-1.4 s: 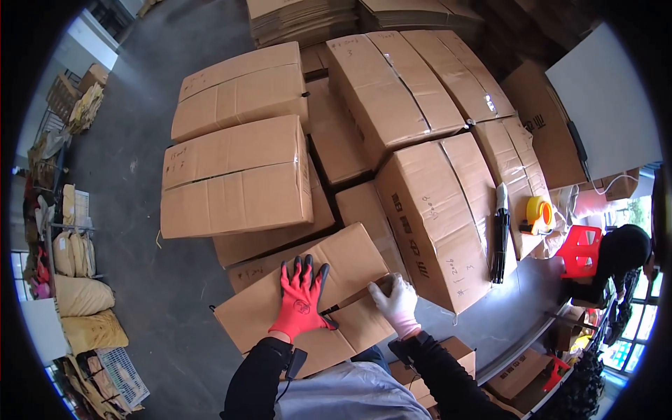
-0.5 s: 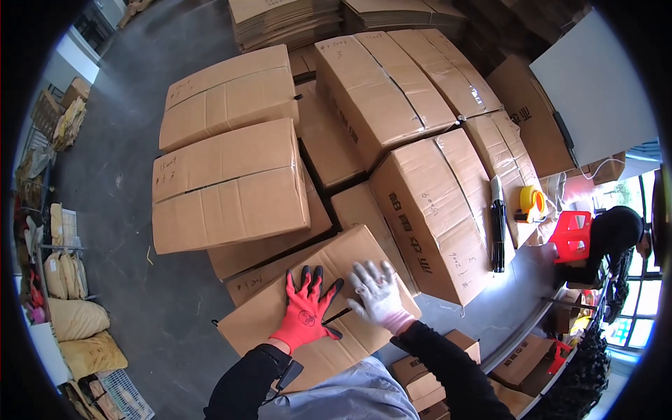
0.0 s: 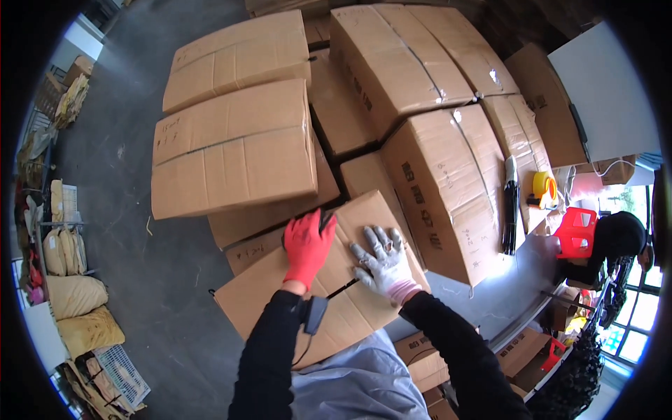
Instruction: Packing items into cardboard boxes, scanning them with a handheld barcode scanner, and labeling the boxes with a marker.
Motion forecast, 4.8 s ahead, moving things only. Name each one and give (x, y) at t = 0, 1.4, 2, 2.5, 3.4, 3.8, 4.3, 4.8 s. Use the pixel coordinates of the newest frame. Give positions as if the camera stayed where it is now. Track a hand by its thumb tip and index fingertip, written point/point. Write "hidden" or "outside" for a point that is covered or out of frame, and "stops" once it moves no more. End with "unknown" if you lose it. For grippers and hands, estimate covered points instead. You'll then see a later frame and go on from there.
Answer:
brown cardboard box: (320, 281) (313, 285) (321, 287) (322, 287) (325, 269) (326, 265) (352, 268) (326, 275)
left hand: (330, 220)/(313, 206) (312, 306)/(274, 247) (279, 345)/(256, 303) (282, 343)/(258, 309) (263, 256)/(249, 228) (325, 267)/(291, 226) (346, 308)/(308, 248) (343, 309)/(310, 253)
right hand: (357, 271)/(355, 242) (373, 267)/(361, 245) (369, 278)/(354, 260) (378, 285)/(360, 268) (367, 286)/(352, 270) (366, 290)/(355, 277) (403, 250)/(400, 233) (547, 201)/(551, 193)

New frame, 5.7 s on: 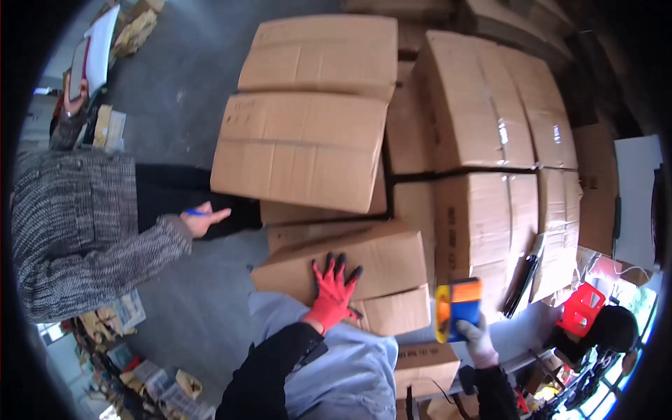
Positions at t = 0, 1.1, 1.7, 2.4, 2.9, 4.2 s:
brown cardboard box: (352, 278) (335, 276) (340, 272) (347, 274) (341, 272) (340, 276)
orange and blue tape dispenser: (460, 309) (399, 304) (396, 296) (390, 304) (375, 327) (332, 334)
left hand: (361, 317)/(358, 269) (374, 276)/(354, 234) (367, 307)/(365, 254) (366, 308)/(371, 264) (350, 303)/(358, 285) (321, 280)/(325, 275)
right hand: (463, 321)/(463, 303) (399, 313)/(401, 308) (389, 304)/(393, 300) (383, 318)/(393, 311) (374, 356)/(383, 328) (338, 363)/(345, 344)

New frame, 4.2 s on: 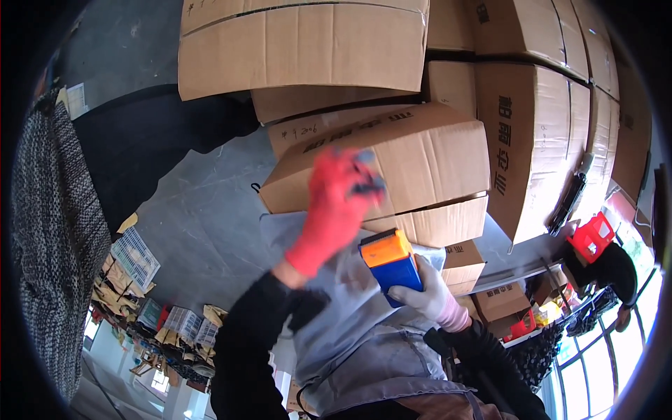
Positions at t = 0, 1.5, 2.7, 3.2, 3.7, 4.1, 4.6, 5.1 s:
brown cardboard box: (388, 178) (385, 175) (395, 178) (388, 174) (377, 167) (377, 168) (373, 176) (376, 179)
orange and blue tape dispenser: (392, 266) (401, 272) (397, 283) (393, 262) (385, 261) (386, 247) (426, 242) (459, 248)
left hand: (362, 186)/(368, 179) (390, 144)/(366, 116) (397, 252)/(392, 224) (401, 260)/(387, 225) (399, 257)/(375, 223) (406, 259)/(394, 223) (481, 208)/(487, 179) (483, 205)/(496, 183)
right hand: (393, 295)/(396, 265) (399, 285)/(404, 270) (396, 300)/(402, 286) (390, 279)/(395, 263) (368, 261)/(377, 258) (373, 232)/(373, 224) (426, 240)/(426, 235) (457, 242)/(453, 236)

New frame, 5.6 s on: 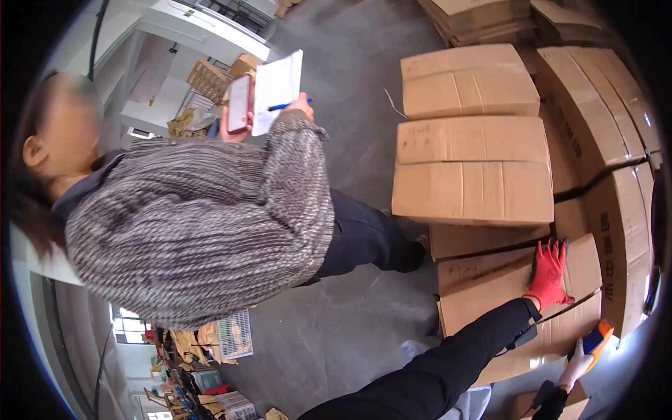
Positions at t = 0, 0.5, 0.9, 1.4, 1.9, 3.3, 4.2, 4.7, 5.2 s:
orange and blue tape dispenser: (592, 344) (588, 345) (569, 369) (552, 345) (566, 330) (575, 317) (502, 344) (402, 359) (390, 353)
left hand: (568, 301)/(563, 236) (567, 288)/(563, 242) (573, 261)/(570, 239) (583, 326)/(583, 318) (602, 275)/(597, 270) (574, 296)/(592, 265) (591, 301)/(586, 282) (586, 294)/(594, 283) (518, 346)/(549, 332)
right hand: (582, 337)/(586, 345) (575, 340)/(582, 345) (554, 378)/(570, 368) (535, 358)/(548, 345) (563, 330)/(558, 327) (579, 315)/(569, 309) (502, 345)/(494, 340) (396, 359)/(398, 354) (381, 353)/(390, 348)

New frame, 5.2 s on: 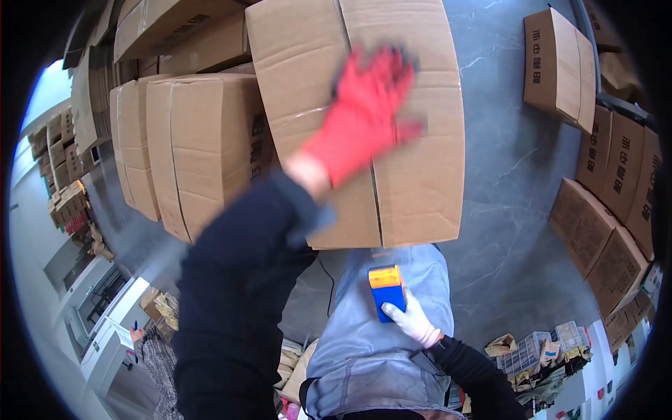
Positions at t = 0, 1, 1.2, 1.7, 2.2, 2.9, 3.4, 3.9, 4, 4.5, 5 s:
orange and blue tape dispenser: (387, 292) (378, 245) (378, 250) (383, 258) (462, 218) (610, 139) hidden hidden hidden hidden hidden
left hand: (411, 124)/(399, 65) (377, 240)/(355, 198) (382, 239)/(355, 199) (400, 240)/(374, 196) (423, 198)/(369, 161) (433, 200)/(365, 153) (442, 207)/(377, 162) (443, 208)/(383, 173) (444, 216)/(393, 193) (426, 208)/(371, 158) (397, 160)/(373, 159)
right hand: (380, 307)/(384, 287) (374, 253)/(377, 237) (375, 248)/(374, 236) (392, 198)/(381, 196) (472, 192)/(458, 196) (605, 143)/(597, 140) unknown

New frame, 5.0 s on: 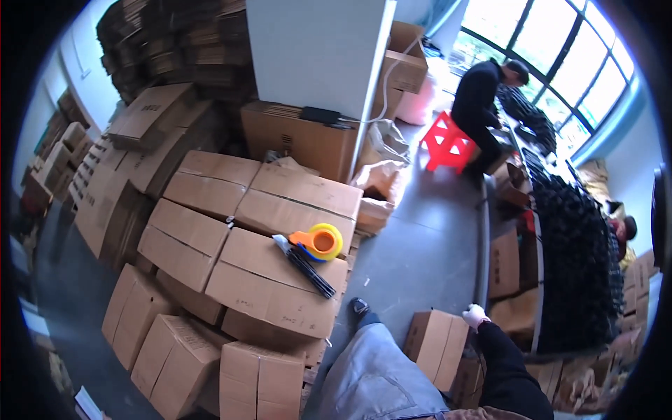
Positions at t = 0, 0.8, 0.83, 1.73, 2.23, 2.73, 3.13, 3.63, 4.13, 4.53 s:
black marker pen: (349, 120) (351, 124) (348, 120) outside outside (235, 290) (287, 320) (306, 338) (324, 353) (293, 392)
left hand: outside/(268, 417) (383, 413)/(368, 416) (375, 409)/(367, 411) outside/(341, 419) outside outside outside outside outside outside
right hand: (460, 311)/(461, 310) (357, 131)/(356, 130) (354, 135)/(353, 135) (332, 399)/(336, 401) outside (230, 277)/(233, 286) (268, 310)/(275, 318) (307, 331)/(309, 335) (311, 342)/(321, 346) (291, 385)/(293, 385)

